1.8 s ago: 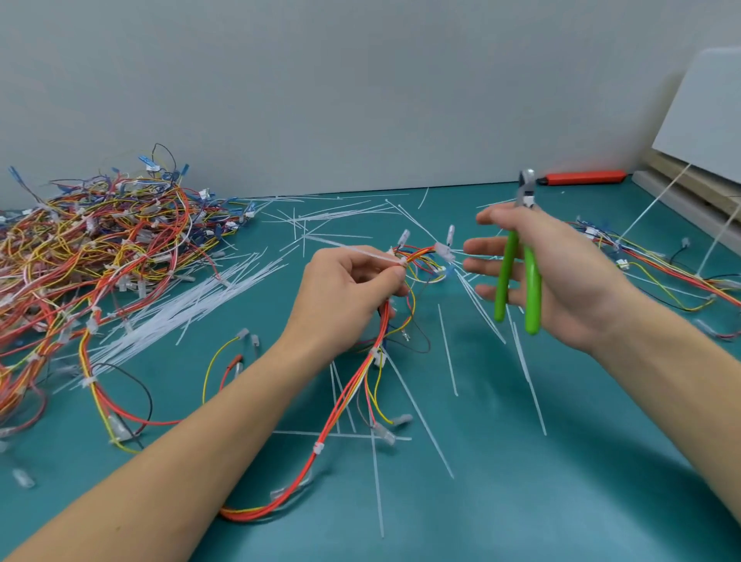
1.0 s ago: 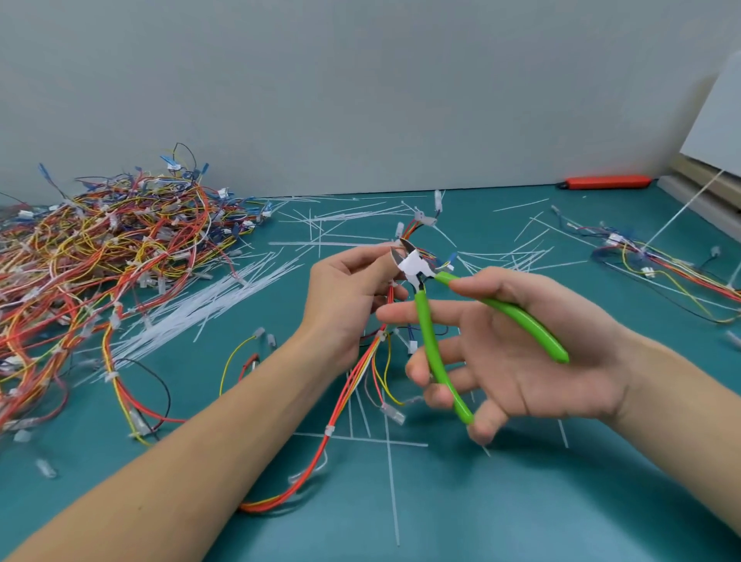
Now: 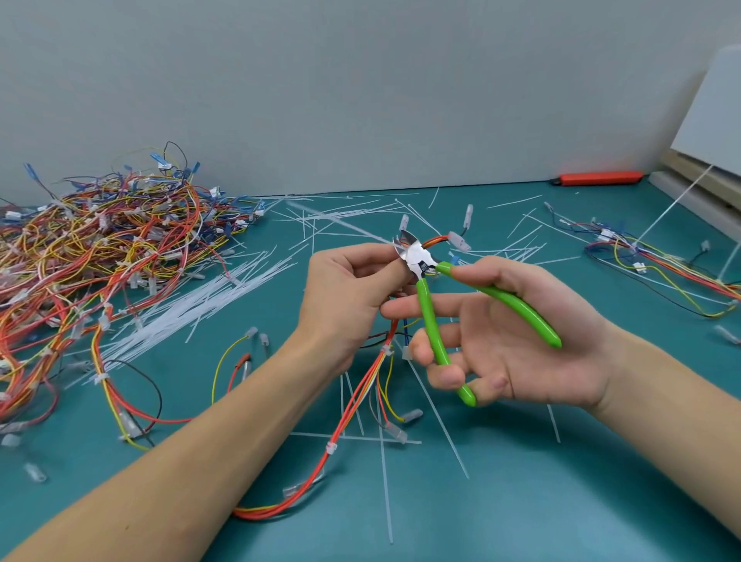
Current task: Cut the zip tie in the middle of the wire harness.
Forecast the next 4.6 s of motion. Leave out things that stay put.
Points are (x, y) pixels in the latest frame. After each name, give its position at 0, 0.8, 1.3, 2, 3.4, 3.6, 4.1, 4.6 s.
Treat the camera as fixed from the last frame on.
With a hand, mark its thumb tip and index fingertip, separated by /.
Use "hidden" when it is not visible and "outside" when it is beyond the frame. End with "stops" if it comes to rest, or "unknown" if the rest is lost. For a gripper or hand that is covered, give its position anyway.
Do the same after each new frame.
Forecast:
green-handled wire cutters: (433, 277) (433, 279) (433, 277) (425, 290) (435, 289) (434, 290) stops
left hand: (414, 267)/(419, 265) (415, 260)/(419, 257) (406, 256)/(418, 245) (387, 220)/(409, 265) (420, 268)/(409, 258) (420, 268)/(409, 260) (419, 272)/(412, 274) (423, 277)/(419, 273)
right hand: (447, 279)/(384, 319) (449, 295)/(401, 330) (445, 296)/(389, 325) (437, 310)/(385, 336) (433, 310)/(420, 325) (429, 311)/(418, 327) (425, 303)/(422, 328) (425, 299)/(412, 332)

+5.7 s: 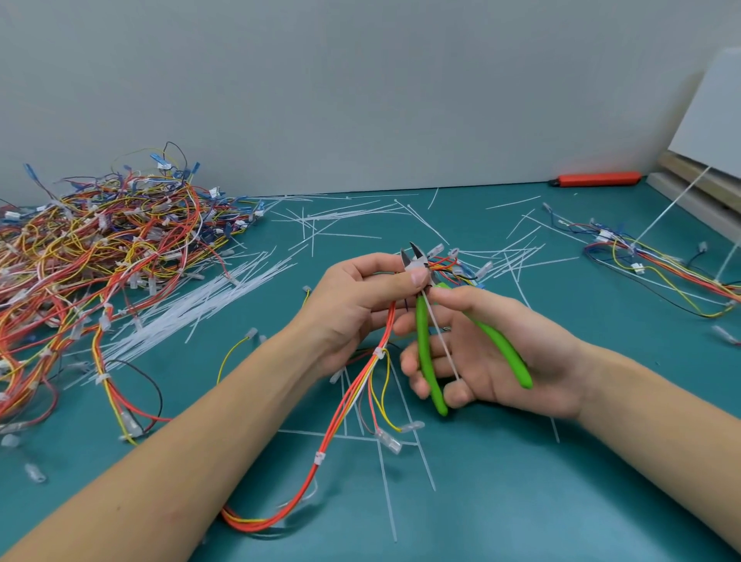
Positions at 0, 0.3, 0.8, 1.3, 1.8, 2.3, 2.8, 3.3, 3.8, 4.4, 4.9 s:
green-handled wire cutters: (432, 295) (434, 295) (432, 293) (433, 295) (436, 296) (434, 292) (433, 295) (438, 294) (440, 295) (450, 294) (455, 291)
red and yellow wire harness with zip ties: (374, 362) (372, 361) (373, 361) (375, 361) (376, 362) (377, 360) (379, 360) (378, 362) (378, 358) (378, 345) (375, 351)
right hand: (426, 293)/(393, 337) (425, 298)/(424, 334) (425, 297)/(393, 334) (423, 297)/(402, 337) (422, 306)/(430, 336) (427, 305)/(408, 333) (426, 311)/(397, 335) (425, 316)/(429, 339) (428, 320)/(444, 334) (430, 318)/(453, 327) (446, 306)/(470, 312)

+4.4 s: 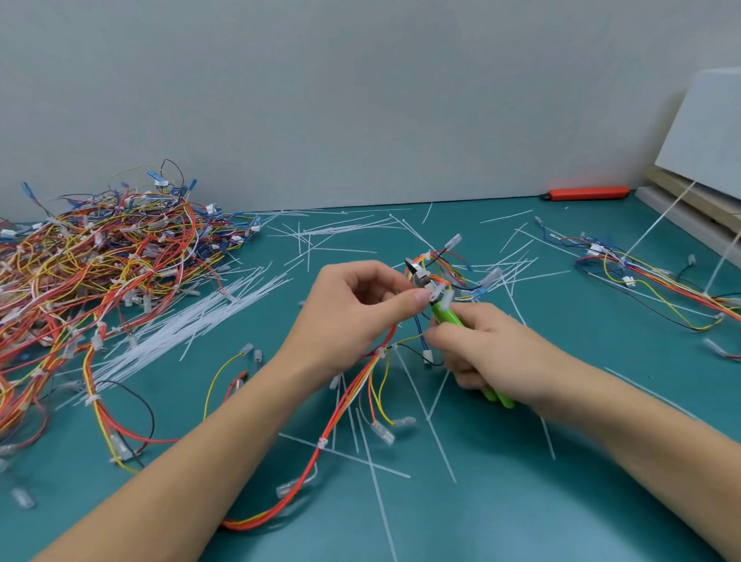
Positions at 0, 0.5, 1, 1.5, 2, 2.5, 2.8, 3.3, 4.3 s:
red and yellow wire harness with zip ties: (373, 362) (370, 367) (360, 381) (358, 387) (358, 388) stops
left hand: (428, 294)/(413, 299) (414, 297)/(410, 302) (406, 284)/(413, 281) (406, 289)/(410, 294) (406, 289)/(410, 294) (406, 290)/(408, 295) (407, 290)/(409, 296) (407, 288)/(408, 295) (407, 295)/(409, 299)
right hand: (424, 334)/(447, 343) (440, 321)/(464, 327) (428, 325)/(441, 350) (427, 327)/(428, 354) (418, 333)/(433, 355) (422, 334)/(436, 359) (421, 321)/(414, 357) (419, 326)/(410, 361) (425, 334)/(438, 360)

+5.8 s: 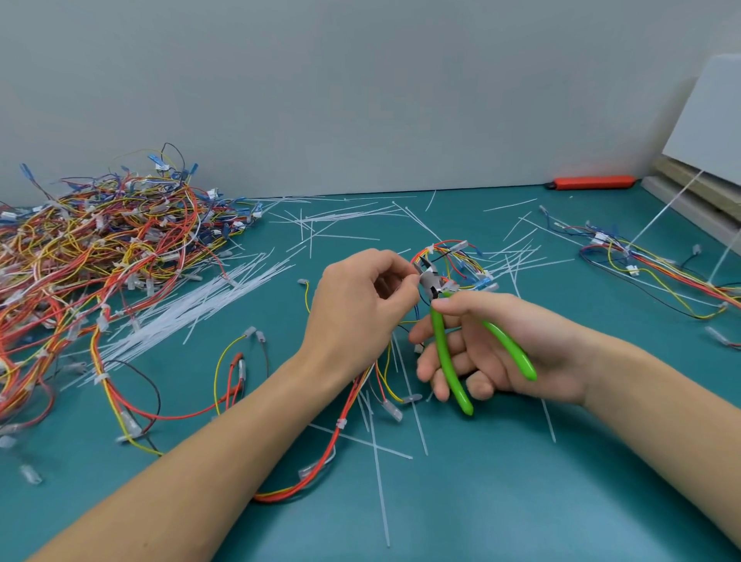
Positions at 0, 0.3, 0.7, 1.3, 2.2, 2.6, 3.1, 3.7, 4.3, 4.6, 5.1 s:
green-handled wire cutters: (443, 304) (448, 305) (448, 299) (485, 248) (591, 237) (532, 231) (538, 203) (518, 221) (570, 204) (568, 205) (582, 200)
red and yellow wire harness with zip ties: (362, 375) (364, 375) (362, 370) (389, 348) (435, 340) (429, 353) (418, 355) (422, 372) (461, 356) (461, 357) (455, 351)
left hand: (413, 277)/(415, 281) (416, 280)/(419, 284) (404, 265)/(407, 276) (360, 253)/(361, 255) (353, 259)/(348, 238) (452, 313)/(457, 287) (437, 314)/(440, 307) (421, 275)/(420, 283) (433, 306)/(442, 309) (444, 328)/(457, 318) (416, 279)/(424, 287)
right hand: (427, 308)/(411, 344) (431, 313)/(446, 333) (433, 314)/(441, 337) (484, 247)/(464, 280) (557, 225)/(533, 228) (513, 230)/(475, 234) (513, 240)/(484, 224) (483, 273)/(472, 245) (520, 226)/(517, 210) (518, 224)/(516, 209) (524, 223)/(526, 203)

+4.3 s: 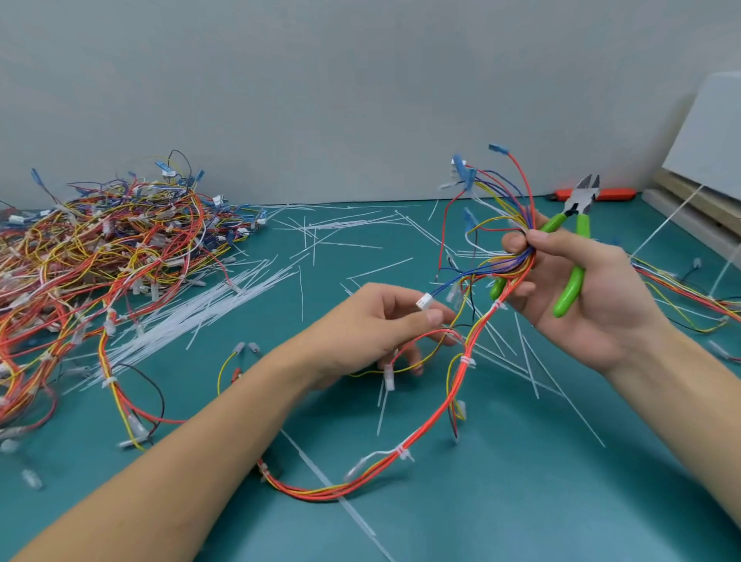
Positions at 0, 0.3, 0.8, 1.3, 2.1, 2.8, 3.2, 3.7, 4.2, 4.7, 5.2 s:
green-handled wire cutters: (572, 218) (570, 219) (584, 214) (590, 225) (481, 273) (525, 259) (506, 272) (521, 253) (501, 269) (469, 261) (445, 288)
red and yellow wire harness with zip ties: (463, 366) (464, 368) (457, 361) (435, 353) (444, 377) (449, 371) (438, 374) (436, 392) (431, 398) (429, 387) (430, 397)
left hand: (436, 316)/(444, 319) (447, 338)/(460, 328) (419, 288)/(427, 297) (402, 275)/(407, 269) (443, 312)/(453, 298) (468, 304)/(461, 313) (442, 289)/(442, 279) (406, 267)/(409, 268) (390, 263)/(391, 256) (388, 264)/(386, 255) (390, 264)/(394, 258)
right hand: (523, 238)/(519, 223) (521, 237)/(519, 221) (527, 235)/(529, 216) (528, 242)/(536, 229) (447, 304)/(442, 301) (469, 277)/(468, 277) (454, 287)/(453, 289) (500, 237)/(452, 255) (498, 255)/(452, 273) (461, 284)/(434, 290) (446, 317)/(433, 318)

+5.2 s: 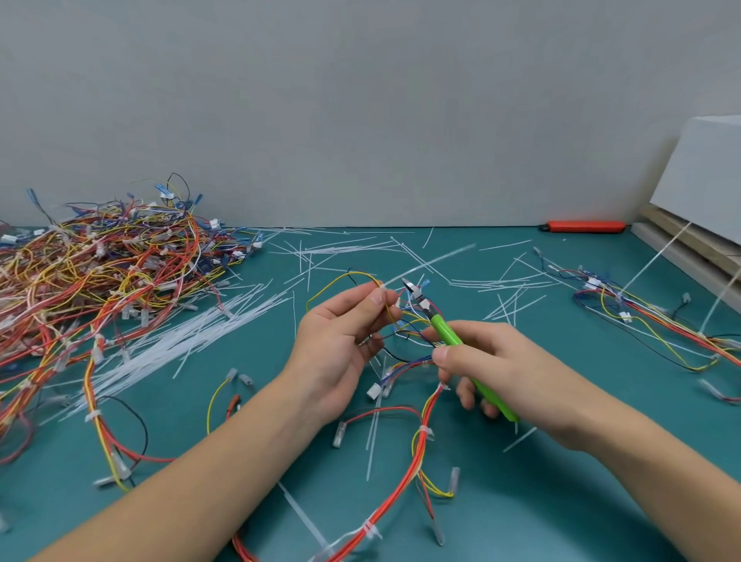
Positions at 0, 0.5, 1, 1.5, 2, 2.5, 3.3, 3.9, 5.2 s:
red and yellow wire harness with zip ties: (423, 435) (424, 431) (420, 449) (418, 450) (419, 450) (422, 457) stops
left hand: (384, 296)/(388, 290) (403, 307)/(415, 297) (405, 327)/(420, 315) (409, 329)/(418, 319) (407, 329)/(419, 321) (404, 319)/(412, 319) (406, 323)/(417, 323) stops
right hand: (439, 354)/(426, 352) (432, 370)/(422, 322) (448, 375)/(430, 307) (441, 367)/(428, 317) (440, 376)/(425, 322) (441, 363)/(438, 340) (441, 366)/(428, 317) (442, 368)/(429, 320) (437, 370)/(425, 326)

